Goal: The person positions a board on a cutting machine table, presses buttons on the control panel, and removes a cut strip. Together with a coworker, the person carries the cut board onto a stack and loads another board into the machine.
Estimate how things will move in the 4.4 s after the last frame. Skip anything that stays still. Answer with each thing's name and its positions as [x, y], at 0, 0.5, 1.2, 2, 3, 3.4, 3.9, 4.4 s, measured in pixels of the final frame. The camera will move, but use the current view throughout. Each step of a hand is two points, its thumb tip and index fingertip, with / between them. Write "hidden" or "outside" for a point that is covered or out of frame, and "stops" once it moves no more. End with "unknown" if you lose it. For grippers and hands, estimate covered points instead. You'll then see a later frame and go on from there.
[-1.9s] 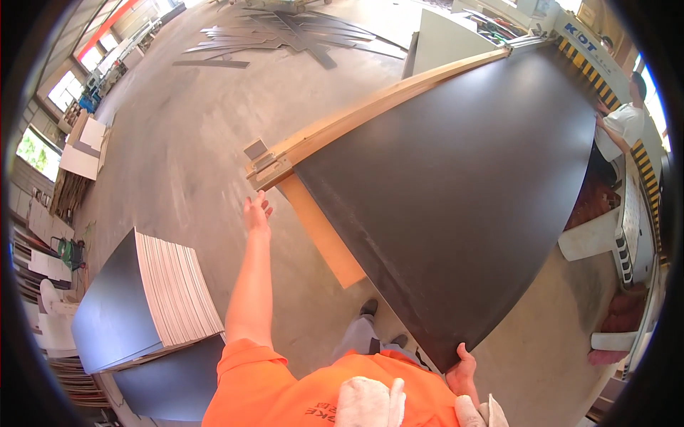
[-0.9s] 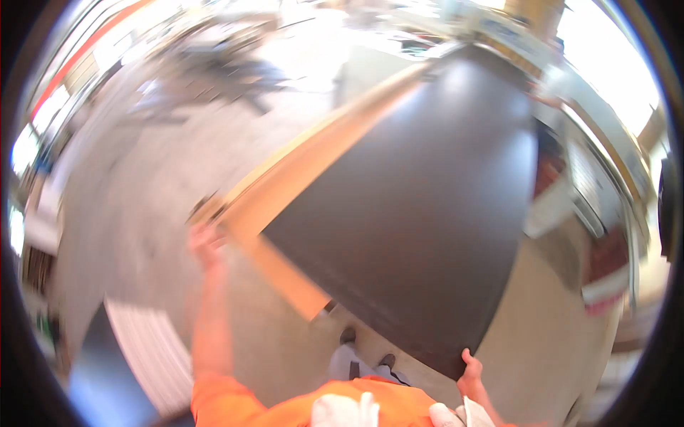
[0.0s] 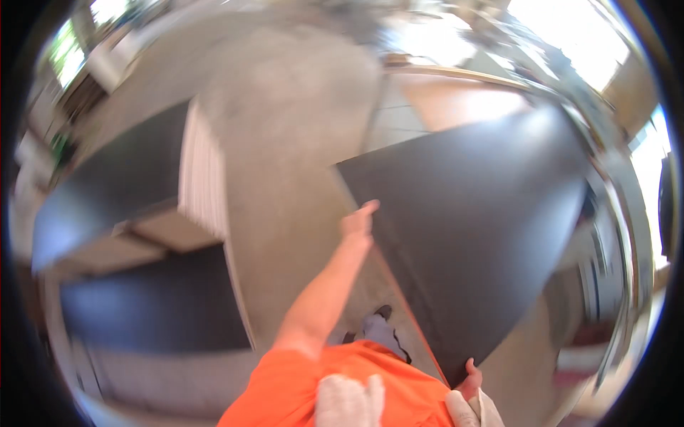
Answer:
narrow cut black board: [476, 219] [432, 304] [313, 394] [172, 416] [106, 396] [83, 378] [67, 365] [60, 352]
left hand: [378, 201]/[379, 205] [254, 264]/[263, 264] [171, 318]/[182, 316] [130, 373]/[138, 375] [78, 348]/[83, 352] [61, 338]/[65, 341] [53, 337]/[56, 339] [52, 328]/[54, 330]
right hand: [474, 357]/[461, 353] outside outside unknown

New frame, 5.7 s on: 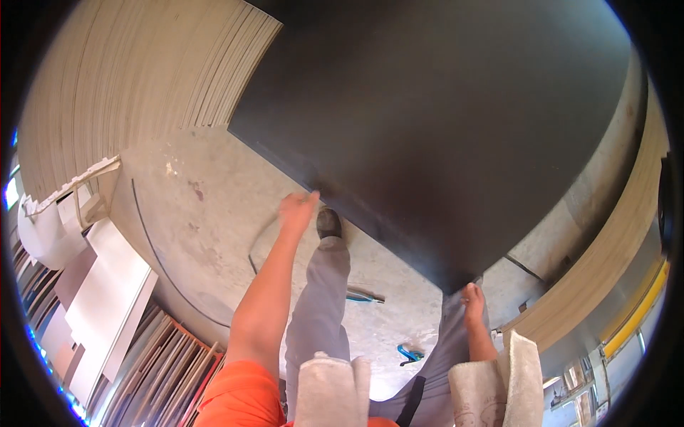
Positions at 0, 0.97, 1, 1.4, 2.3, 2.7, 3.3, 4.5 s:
narrow cut black board: [438, 107] [420, 94] [419, 95] [419, 103] [416, 98] [423, 75] hidden hidden
wide full-size black board: [642, 178] [642, 178] [642, 178] [642, 178] [642, 178] [642, 178] [642, 178] [573, 280]
left hand: [309, 192]/[304, 196] [318, 170]/[322, 181] [319, 170]/[323, 181] [315, 180]/[292, 184] [301, 160]/[300, 160] [305, 228]/[286, 220] [310, 316]/[279, 290] [523, 320]/[544, 274]
right hand: [480, 285]/[475, 281] [454, 230]/[457, 228] [455, 230]/[458, 229] [457, 237]/[458, 235] [456, 233]/[457, 231] [442, 233]/[443, 227] [466, 266]/[473, 265] [490, 357]/[482, 357]

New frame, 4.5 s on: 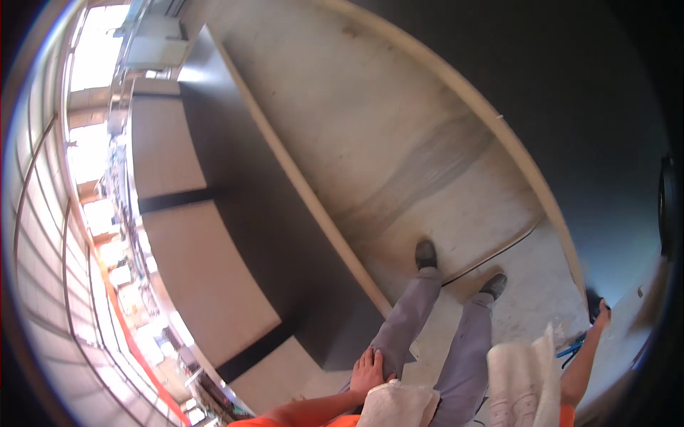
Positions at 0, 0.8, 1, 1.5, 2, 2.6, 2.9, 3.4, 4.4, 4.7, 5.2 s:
wide full-size black board: [577, 117] [520, 88] [485, 64] outside hidden hidden [99, 13] outside outside outside outside
left hand: [394, 375]/[377, 351] [485, 313]/[470, 305] [459, 326]/[456, 316] [257, 309]/[263, 313] [191, 289]/[202, 300] [88, 169]/[97, 185] [98, 117]/[102, 132] [121, 71]/[123, 78] [130, 23]/[130, 27] [138, 16]/[139, 20] [144, 6]/[144, 10]
right hand: [602, 298]/[603, 300] [562, 290]/[554, 285] [540, 309]/[528, 304] [615, 292]/[602, 284] [630, 224]/[608, 222] outside outside outside outside outside outside

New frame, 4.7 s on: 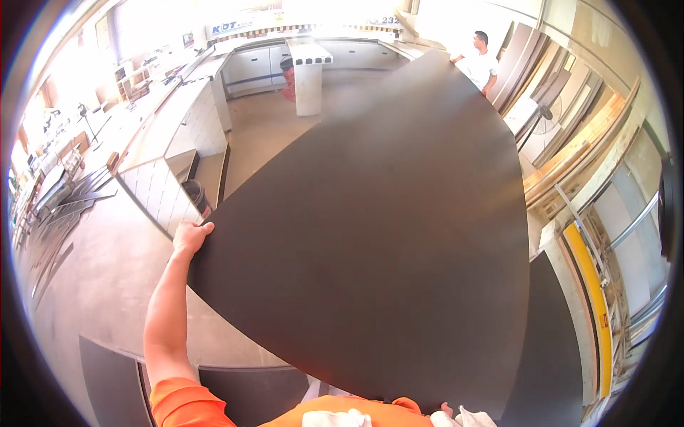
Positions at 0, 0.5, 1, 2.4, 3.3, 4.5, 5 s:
wide full-size black board: [390, 230] [328, 130] [306, 89] [294, 52] [286, 55] [253, 65] [276, 61]
left hand: [211, 228]/[203, 237] [234, 122]/[226, 127] [247, 87]/[241, 91] [266, 87]/[271, 92] [257, 76]/[258, 79] [195, 88]/[190, 87] [217, 84]/[215, 81]
right hand: [443, 377]/[431, 381] [369, 240]/[363, 251] [315, 159]/[311, 169] [270, 69]/[272, 71] [308, 81]/[306, 86] [241, 89]/[239, 90] [244, 79]/[245, 82]

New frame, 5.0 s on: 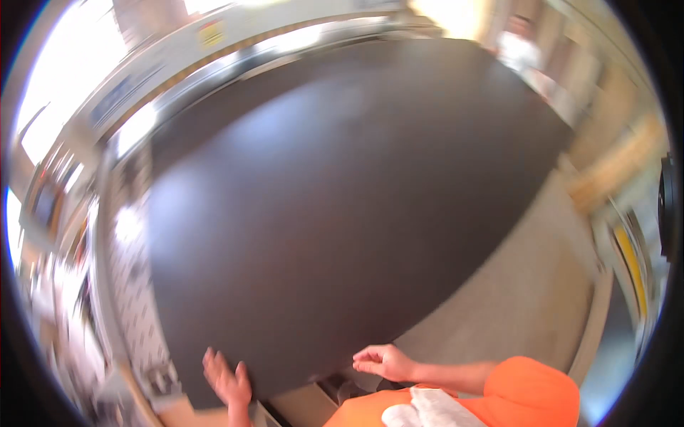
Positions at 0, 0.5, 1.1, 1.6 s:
wide full-size black board: [353, 197] [370, 179] [305, 193] [273, 172]
left hand: [240, 368]/[218, 356] [238, 366]/[215, 354] [213, 363]/[191, 351] [179, 331]/[161, 321]
right hand: [360, 364]/[356, 358] [439, 265]/[444, 242] [413, 269]/[416, 240] [355, 243]/[358, 212]

